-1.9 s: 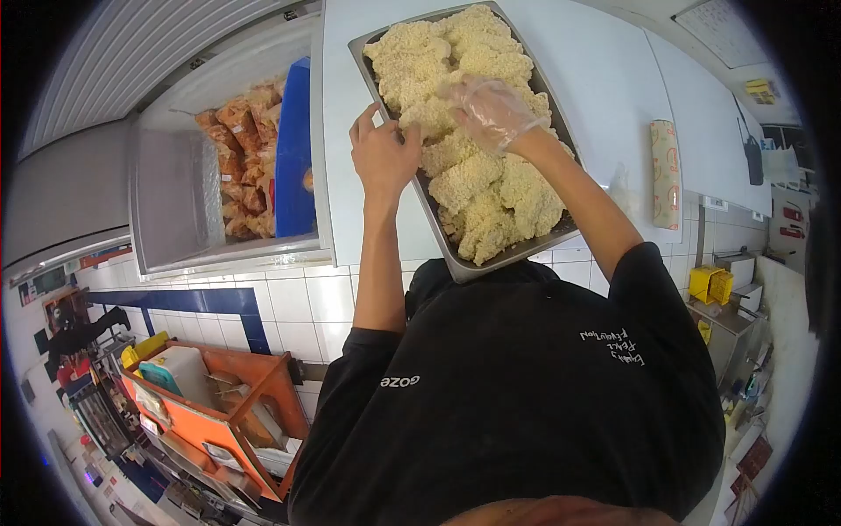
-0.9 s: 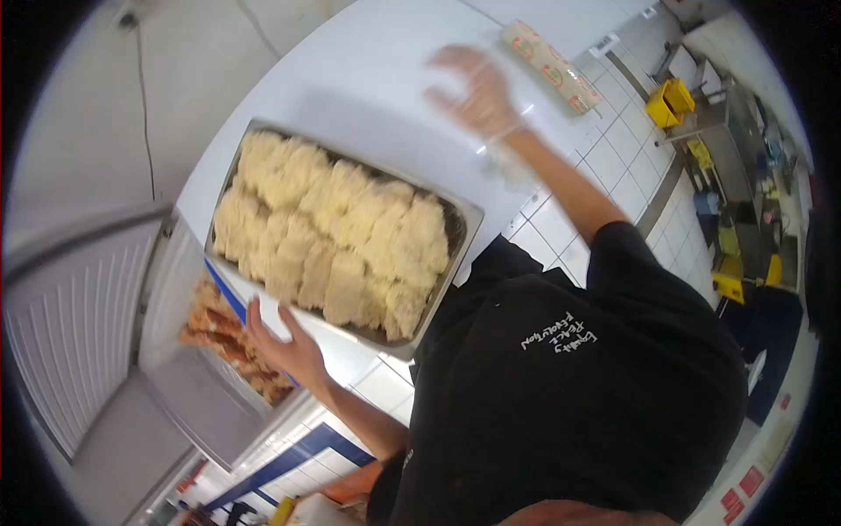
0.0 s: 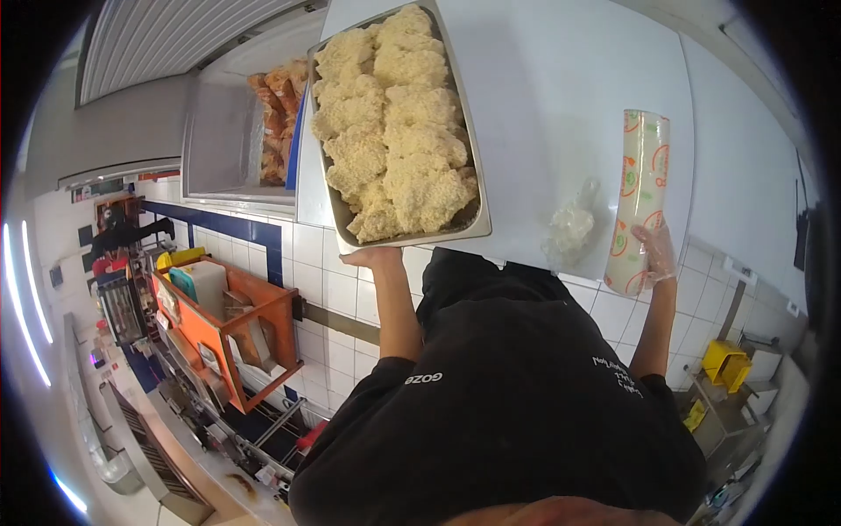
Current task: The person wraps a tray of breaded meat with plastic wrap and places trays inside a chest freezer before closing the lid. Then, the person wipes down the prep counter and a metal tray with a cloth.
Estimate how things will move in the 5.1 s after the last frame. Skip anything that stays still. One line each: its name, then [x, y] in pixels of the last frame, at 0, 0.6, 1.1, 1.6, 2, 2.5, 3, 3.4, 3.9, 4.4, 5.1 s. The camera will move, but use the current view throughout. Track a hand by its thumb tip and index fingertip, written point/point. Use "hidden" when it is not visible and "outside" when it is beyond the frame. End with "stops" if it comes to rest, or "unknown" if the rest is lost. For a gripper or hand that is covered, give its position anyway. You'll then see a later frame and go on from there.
metal tray of breaded meat: [392, 125] [384, 79] [343, 108] stops
roll of plastic wrap with orange print: [640, 201] [596, 227] [437, 227] [391, 213] stops
left hand: [339, 249]/[352, 209] [322, 185]/[342, 148] [360, 206]/[368, 203] [324, 213]/[315, 197] [326, 207]/[331, 196] [329, 213]/[335, 202] [330, 213]/[334, 203] [329, 209]/[331, 199] [328, 206]/[332, 200] [329, 211]/[332, 204] [329, 217]/[332, 210]
right hand: [633, 227]/[639, 205] [587, 257]/[600, 216] [421, 234]/[440, 232] [411, 249]/[417, 207] [414, 249]/[416, 207] [422, 247]/[421, 202] [421, 243]/[415, 200] stops

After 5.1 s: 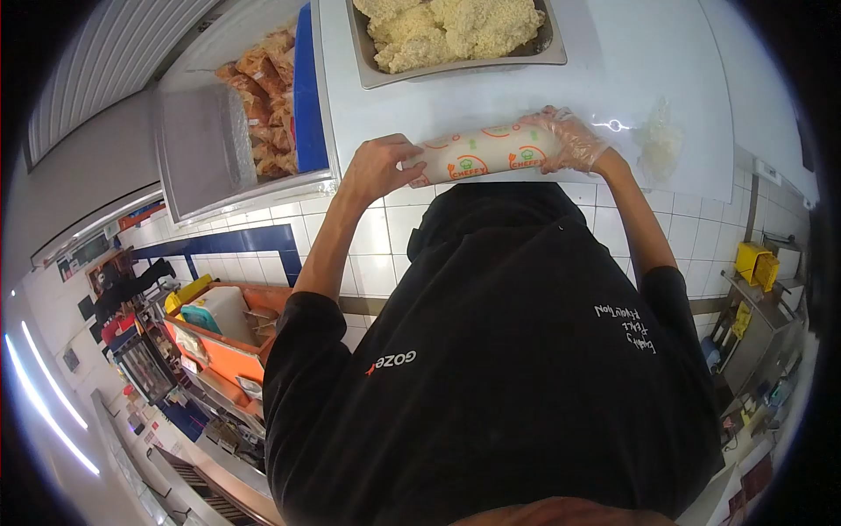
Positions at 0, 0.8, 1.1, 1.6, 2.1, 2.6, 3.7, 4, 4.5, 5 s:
left hand: [419, 164]/[419, 155] [415, 170]/[420, 159] [415, 170]/[418, 161] [413, 177]/[421, 158] [411, 178]/[415, 159] [408, 178]/[412, 168] [409, 171]/[402, 167] [410, 180]/[406, 174] [415, 165]/[407, 159] [408, 149]/[407, 148]

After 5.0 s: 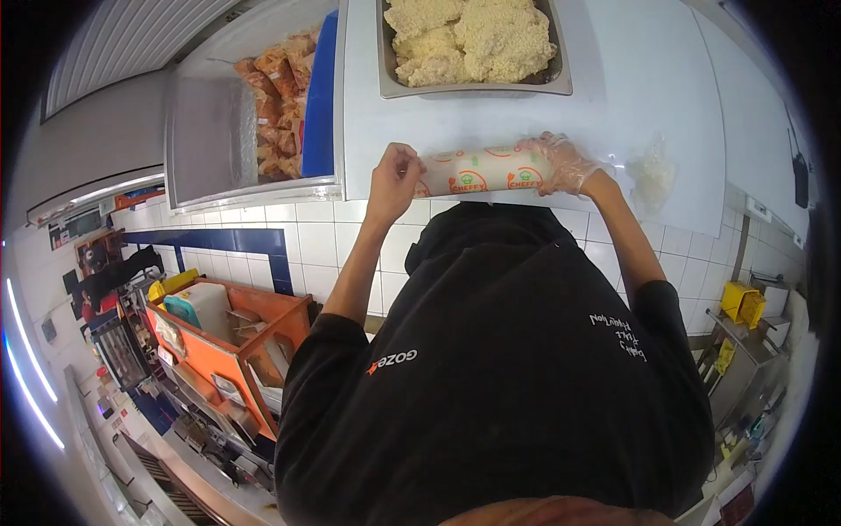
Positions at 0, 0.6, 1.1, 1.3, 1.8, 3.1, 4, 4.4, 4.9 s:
roll of plastic wrap with orange print: [484, 170] [491, 170] [501, 173] [483, 169] [478, 171] [469, 192] [482, 180] [493, 177] [497, 175]
left hand: [416, 159]/[415, 158] [433, 174]/[418, 154] [457, 180]/[452, 177] [458, 181]/[452, 177] [478, 195]/[472, 190] [483, 202]/[485, 174] [490, 193]/[492, 165] stops
right hand: [544, 193]/[519, 148] [532, 196]/[511, 164] [538, 170]/[531, 152] [539, 174]/[531, 151] [540, 176]/[533, 151] [507, 194]/[519, 186] [539, 174]/[558, 170] [538, 159]/[559, 163] [546, 148]/[562, 156]

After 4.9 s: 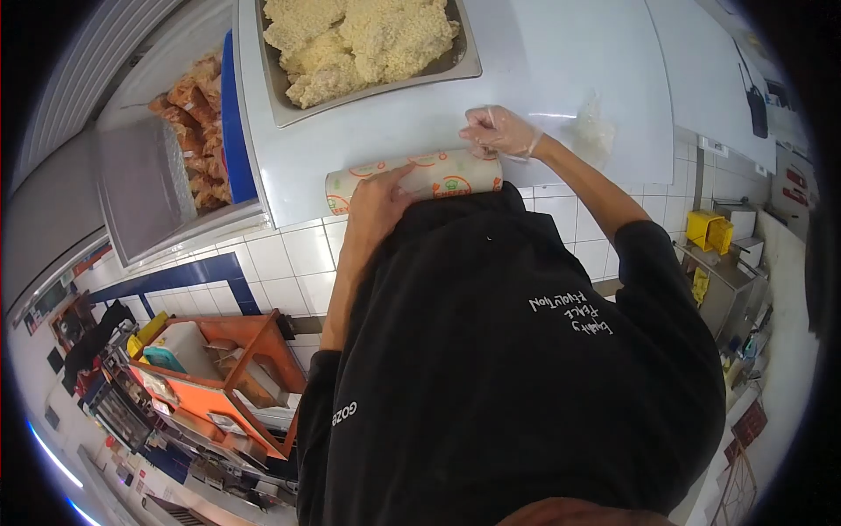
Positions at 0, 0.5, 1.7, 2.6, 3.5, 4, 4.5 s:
roll of plastic wrap with orange print: [414, 180] [414, 179] [416, 179] [412, 173] [381, 163] [394, 171] [420, 203]
left hand: [410, 199]/[410, 166] [415, 194]/[410, 172] [419, 195]/[416, 162] [344, 217]/[337, 213] [66, 333]/[82, 293] unknown
right hand: [463, 140]/[483, 143] [476, 147]/[477, 144] [484, 168]/[498, 161] [486, 170]/[502, 171] [709, 32]/[686, 7] unknown

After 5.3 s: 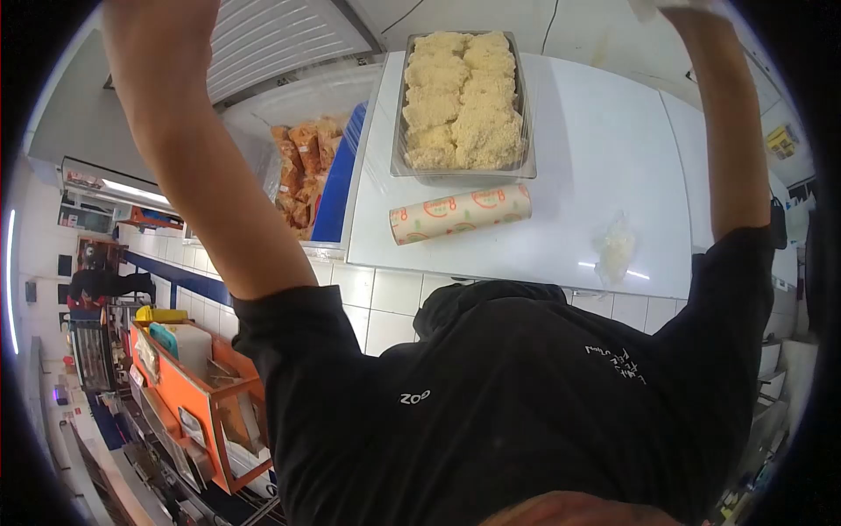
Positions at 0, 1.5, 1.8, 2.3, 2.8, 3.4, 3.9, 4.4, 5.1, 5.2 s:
roll of plastic wrap with orange print: [460, 213] hidden [422, 110] [442, 202] [442, 202] [442, 202] [439, 205] [428, 204] [432, 213] [433, 203]

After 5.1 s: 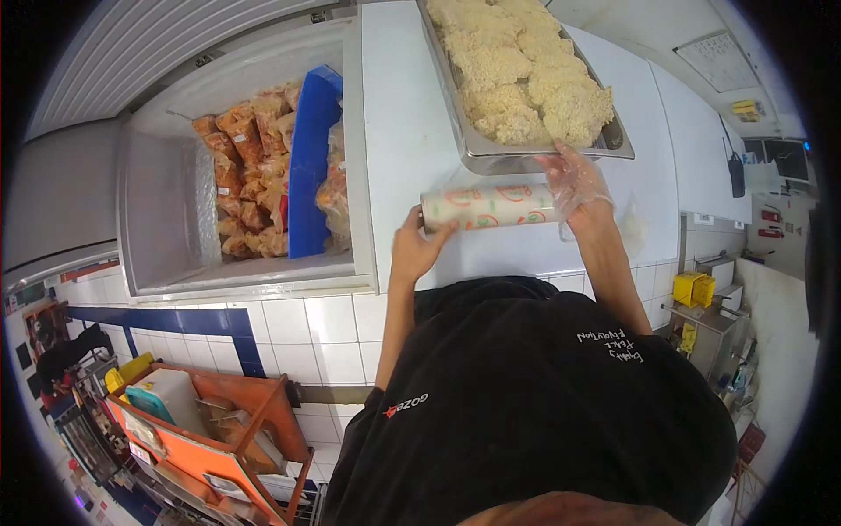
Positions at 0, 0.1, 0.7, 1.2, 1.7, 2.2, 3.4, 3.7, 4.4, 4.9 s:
metal tray of breaded meat: [523, 68] [525, 69] [512, 82] [501, 115] [509, 139] [520, 123] [505, 128] [501, 137] [511, 181] [517, 178]
roll of plastic wrap with orange print: [494, 206] [496, 196] [456, 172] [451, 190] [491, 240] [480, 226] [433, 162] [432, 164] hidden hidden
left hand: [446, 224]/[426, 229] [454, 228]/[436, 217] [433, 162]/[445, 161] [435, 163]/[450, 168] [460, 211]/[457, 204] [456, 210]/[463, 216] [439, 155]/[442, 163] [439, 157]/[440, 164] [449, 181]/[453, 178] [433, 111]/[441, 114]
right hand: [559, 144]/[554, 147] [562, 143]/[557, 146] [567, 158]/[570, 164] [576, 181]/[574, 180] [583, 214]/[577, 211] [593, 187]/[588, 188] [576, 213]/[577, 208] [564, 245]/[565, 239] [542, 312]/[536, 303] [538, 303]/[534, 298]

